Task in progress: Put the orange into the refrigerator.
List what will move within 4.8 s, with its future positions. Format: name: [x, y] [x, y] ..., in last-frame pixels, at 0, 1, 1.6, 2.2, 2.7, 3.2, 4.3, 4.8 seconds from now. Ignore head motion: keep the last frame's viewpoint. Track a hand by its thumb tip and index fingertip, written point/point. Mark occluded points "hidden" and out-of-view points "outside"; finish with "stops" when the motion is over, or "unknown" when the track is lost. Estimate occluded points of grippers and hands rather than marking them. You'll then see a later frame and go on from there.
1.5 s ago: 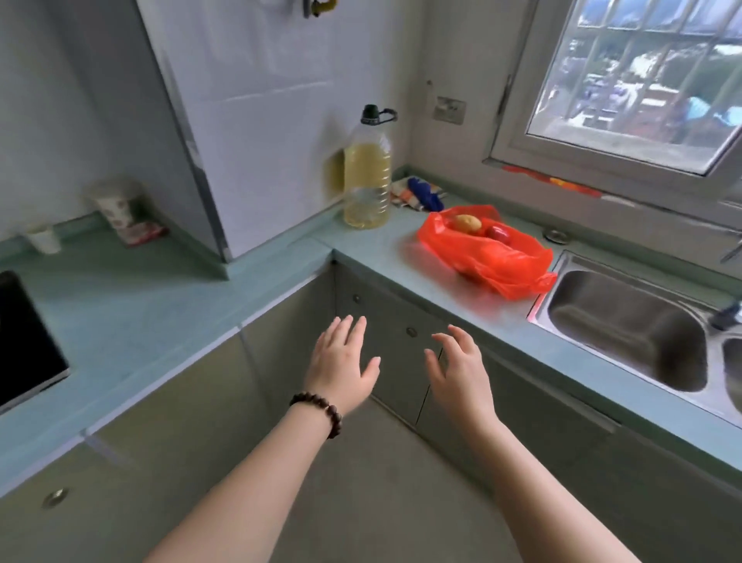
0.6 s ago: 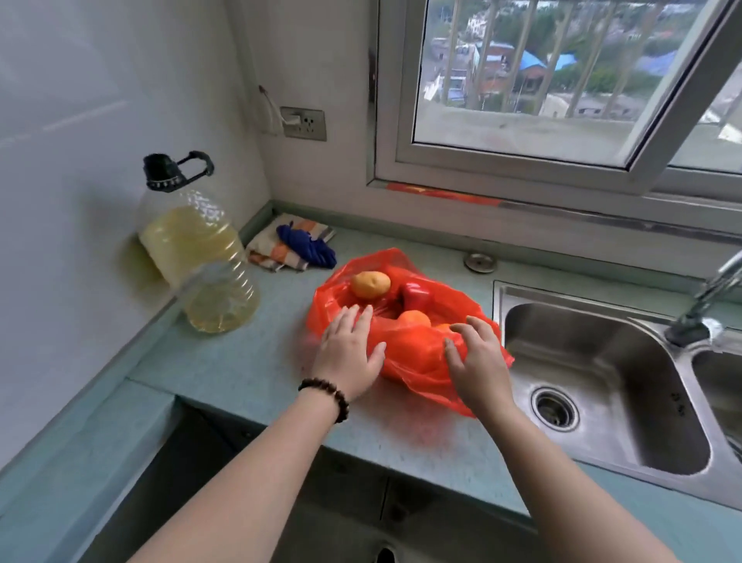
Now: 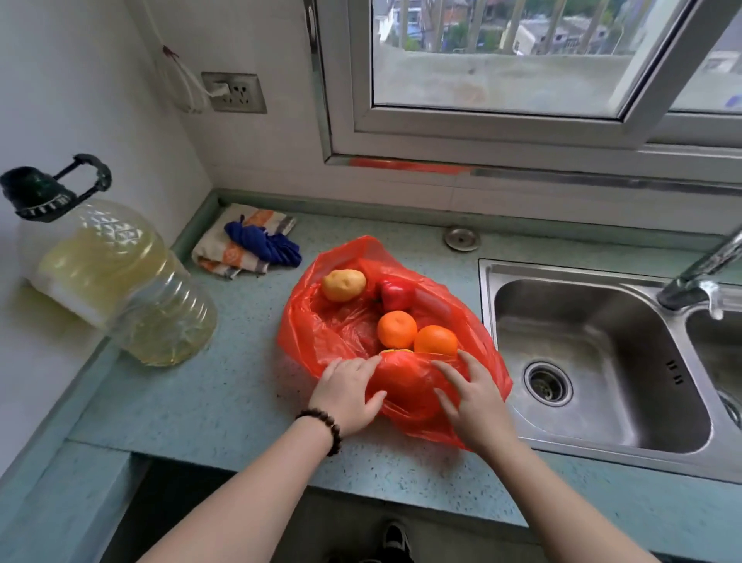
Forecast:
orange: [397, 330] [397, 330] [392, 338] [453, 350] outside hidden hidden hidden
orange: [436, 342] [436, 342] [428, 347] [531, 394] outside hidden hidden hidden
left hand: [385, 386]/[379, 349] [407, 333]/[391, 305] [402, 353]/[389, 316] [461, 377]/[456, 319] outside unknown
right hand: [435, 391]/[434, 364] [421, 348]/[424, 328] [413, 359]/[422, 322] [500, 396]/[543, 360] outside unknown

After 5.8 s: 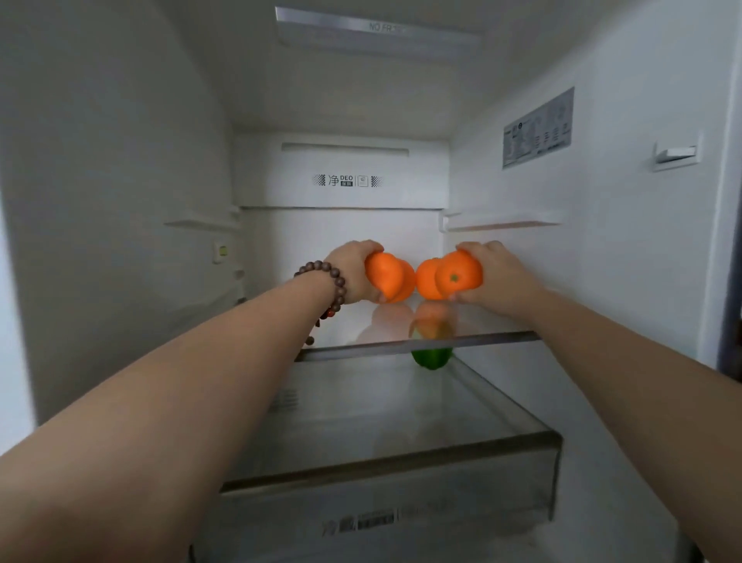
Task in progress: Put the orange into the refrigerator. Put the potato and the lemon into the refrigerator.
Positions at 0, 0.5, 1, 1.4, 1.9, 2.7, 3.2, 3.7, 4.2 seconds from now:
orange: [384, 274] [401, 286] [408, 286] [402, 294] [402, 294] hidden hidden hidden hidden
orange: [459, 274] [451, 281] [461, 282] [466, 290] [466, 290] hidden hidden hidden hidden
left hand: [388, 300]/[382, 248] [402, 295]/[384, 264] [410, 296]/[388, 253] [424, 273]/[397, 229] [513, 518]/[461, 394] unknown
right hand: [447, 300]/[458, 244] [443, 290]/[458, 250] [448, 293]/[469, 243] [451, 326]/[476, 271] [608, 553]/[637, 450] unknown

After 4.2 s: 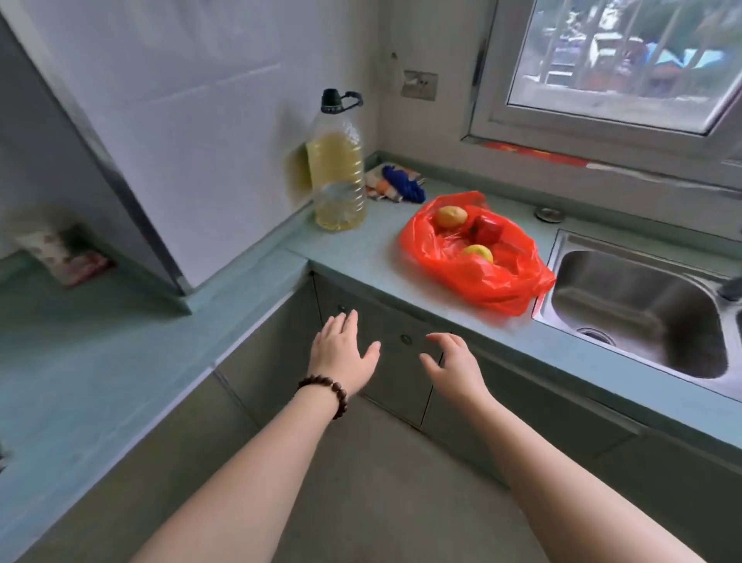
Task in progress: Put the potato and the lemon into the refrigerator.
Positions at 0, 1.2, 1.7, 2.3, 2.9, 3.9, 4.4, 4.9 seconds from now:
potato: [450, 216] [450, 216] [450, 216] [459, 221] [547, 288] hidden hidden hidden
yellow lemon: [478, 254] [467, 258] [469, 255] [476, 247] [567, 345] hidden hidden hidden
left hand: [375, 338]/[350, 306] [451, 224]/[443, 208] [459, 224]/[461, 197] [461, 231]/[467, 212] [543, 305]/[564, 282] unknown
right hand: [423, 352]/[426, 335] [453, 256]/[476, 241] [455, 251]/[479, 239] [460, 242]/[486, 231] [542, 325]/[590, 328] unknown

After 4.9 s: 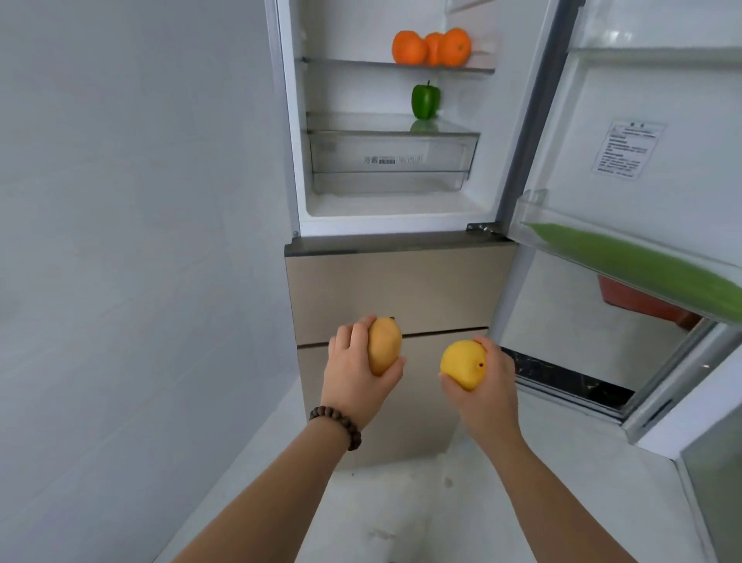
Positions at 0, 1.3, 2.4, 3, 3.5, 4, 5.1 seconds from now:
potato: [381, 345] [356, 35] [355, 35] [366, 73] [370, 97] [356, 107] [343, 104]
yellow lemon: [464, 364] [378, 12] [345, 45] stops
left hand: [404, 357]/[377, 316] [366, 46]/[345, 12] [366, 46]/[343, 14] [382, 82]/[362, 47] [377, 108]/[364, 77] [360, 116]/[353, 95] [354, 120]/[342, 98]
right hand: [441, 375]/[473, 334] [368, 21]/outside [352, 34]/outside [395, 52]/[398, 34] [413, 124]/[413, 124] [415, 133]/[415, 131] [417, 133]/[417, 135]

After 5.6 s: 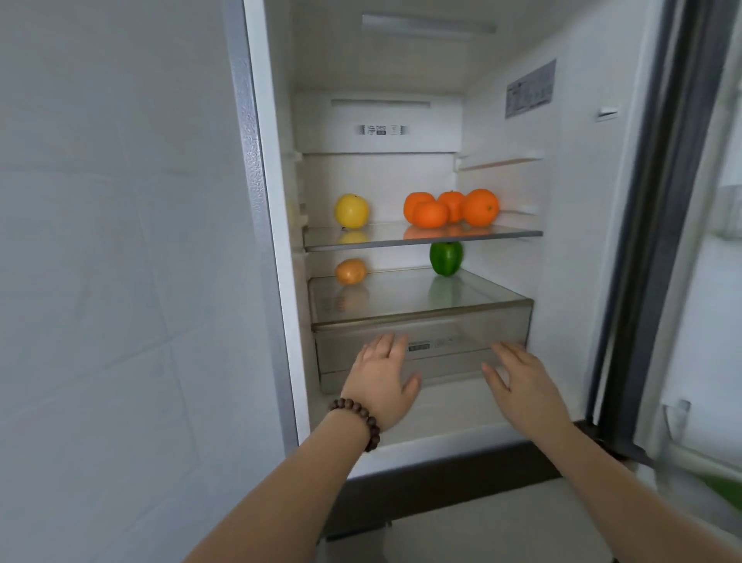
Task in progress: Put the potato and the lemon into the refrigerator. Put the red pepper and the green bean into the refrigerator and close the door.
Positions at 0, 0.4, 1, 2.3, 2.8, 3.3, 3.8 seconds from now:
left hand: [419, 368]/[404, 327] [471, 493]/[459, 432] unknown
right hand: [485, 365]/[490, 342] [561, 543]/[574, 517] unknown

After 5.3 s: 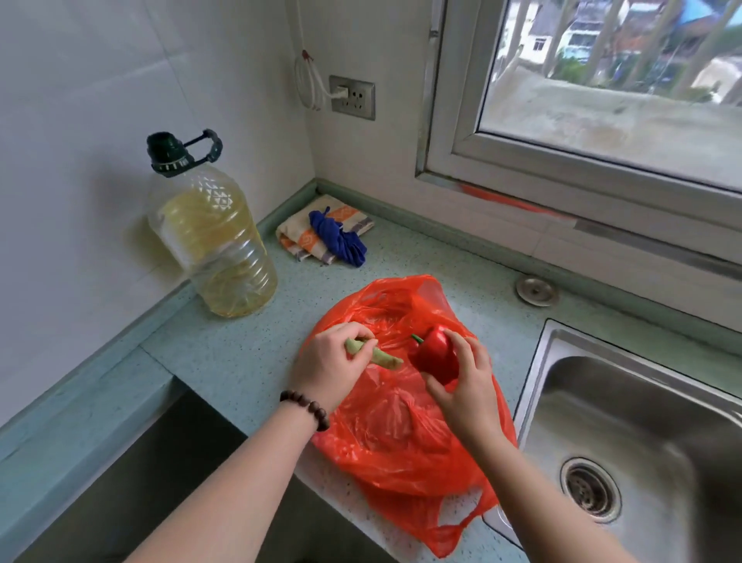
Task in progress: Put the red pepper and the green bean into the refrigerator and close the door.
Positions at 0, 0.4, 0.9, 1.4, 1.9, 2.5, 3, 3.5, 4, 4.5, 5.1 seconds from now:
red bell pepper: [438, 354] [532, 394] outside hidden hidden hidden hidden hidden hidden hidden hidden
green bean: [373, 353] [432, 342] outside hidden hidden hidden hidden hidden hidden hidden hidden
left hand: [374, 340]/[373, 340] [445, 323]/[440, 327] outside unknown
right hand: [424, 374]/[444, 329] [501, 406]/[561, 372] outside unknown

